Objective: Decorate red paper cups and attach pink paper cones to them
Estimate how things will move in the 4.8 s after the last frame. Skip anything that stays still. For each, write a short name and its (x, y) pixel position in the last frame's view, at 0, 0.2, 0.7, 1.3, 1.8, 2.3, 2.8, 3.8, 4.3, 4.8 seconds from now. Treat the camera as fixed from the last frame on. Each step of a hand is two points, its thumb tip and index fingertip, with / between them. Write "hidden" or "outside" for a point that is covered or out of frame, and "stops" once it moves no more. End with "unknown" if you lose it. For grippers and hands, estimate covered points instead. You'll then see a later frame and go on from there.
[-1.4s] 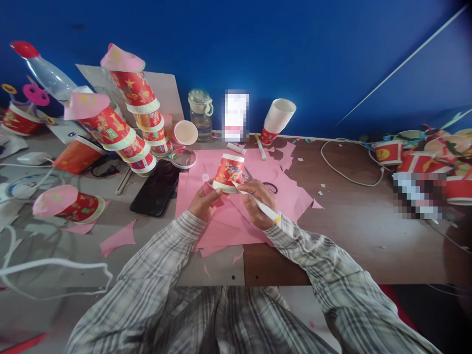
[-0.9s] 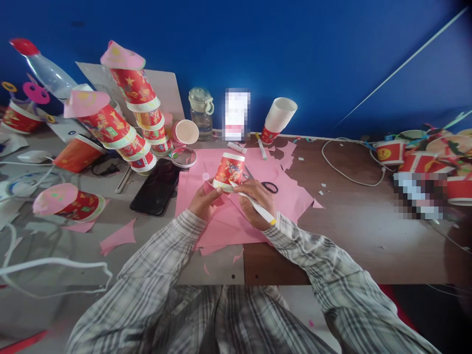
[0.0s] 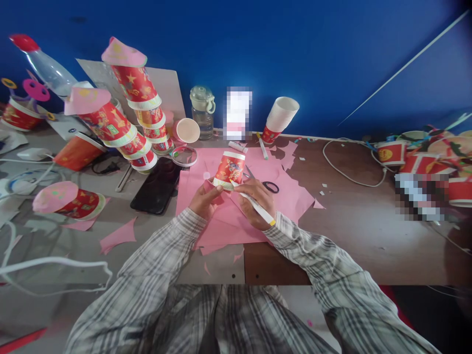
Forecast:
white marker with yellow end: (257, 206) (257, 206) (256, 205) (262, 204) (261, 204) (259, 208) (262, 186) (259, 155) (251, 153) hidden
left hand: (223, 187)/(226, 179) (223, 188)/(225, 179) (225, 189)/(226, 178) (222, 185)/(223, 179) (222, 186)/(223, 179) (222, 185)/(223, 179) (221, 185)/(222, 177) (212, 180)/(218, 175) stops
right hand: (236, 199)/(229, 191) (235, 198)/(229, 192) (234, 197)/(228, 190) (240, 196)/(235, 191) (240, 195)/(233, 189) (238, 197)/(232, 191) (247, 183)/(247, 167) (257, 167)/(250, 154) (251, 157)/(247, 150) unknown

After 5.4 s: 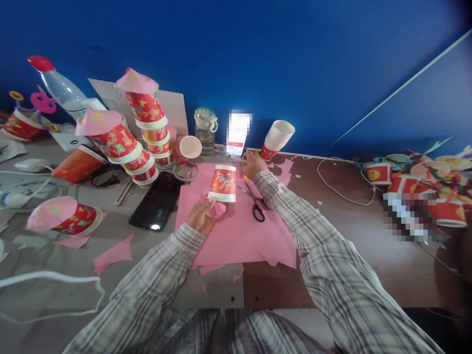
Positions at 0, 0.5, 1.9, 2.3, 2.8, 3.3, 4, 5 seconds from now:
white marker with yellow end: hidden (267, 181) (247, 170) stops
white marker with green end: (263, 168) (263, 168) (260, 161) (279, 178) (262, 222) stops
right hand: (241, 161)/(240, 160) (271, 170)/(269, 176) (257, 168)/(261, 159) (272, 176)/(264, 175) (243, 224)/(238, 213) (241, 220)/(233, 214) stops

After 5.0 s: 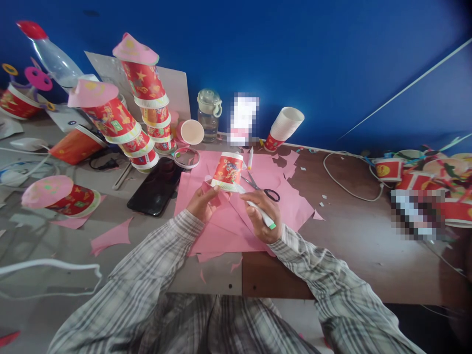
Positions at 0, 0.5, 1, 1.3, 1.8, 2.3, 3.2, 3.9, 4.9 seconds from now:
right hand: (243, 210)/(235, 203) (241, 210)/(232, 202) (239, 210)/(231, 203) (241, 211)/(232, 204) (241, 210)/(233, 204) (249, 202)/(242, 194) (245, 203)/(240, 200) stops

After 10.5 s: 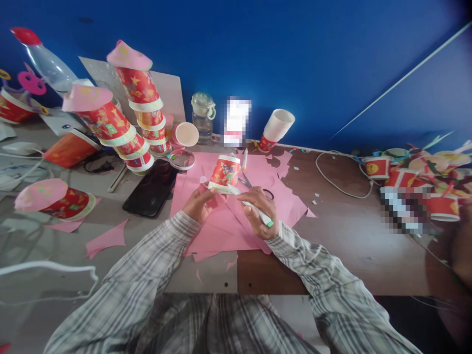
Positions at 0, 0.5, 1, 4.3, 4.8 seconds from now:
red patterned paper cup: (224, 174) (226, 174) (223, 173) (231, 185) (231, 185)
white marker with green end: (257, 209) (261, 204) (260, 193) hidden hidden
left hand: (218, 189)/(221, 184) (219, 189)/(223, 186) (216, 188)/(221, 183) (231, 206)/(212, 179) (231, 205)/(212, 178)
right hand: (240, 211)/(232, 202) (243, 203)/(237, 199) (245, 198)/(246, 177) unknown

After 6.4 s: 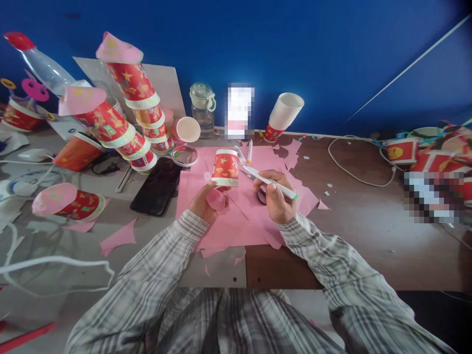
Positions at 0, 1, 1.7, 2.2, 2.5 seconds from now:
white marker with green end: (271, 183) (271, 168) (267, 155) (264, 145) (263, 140)
right hand: (266, 185)/(256, 176) (250, 173)/(258, 161) (259, 155)/(257, 155) unknown

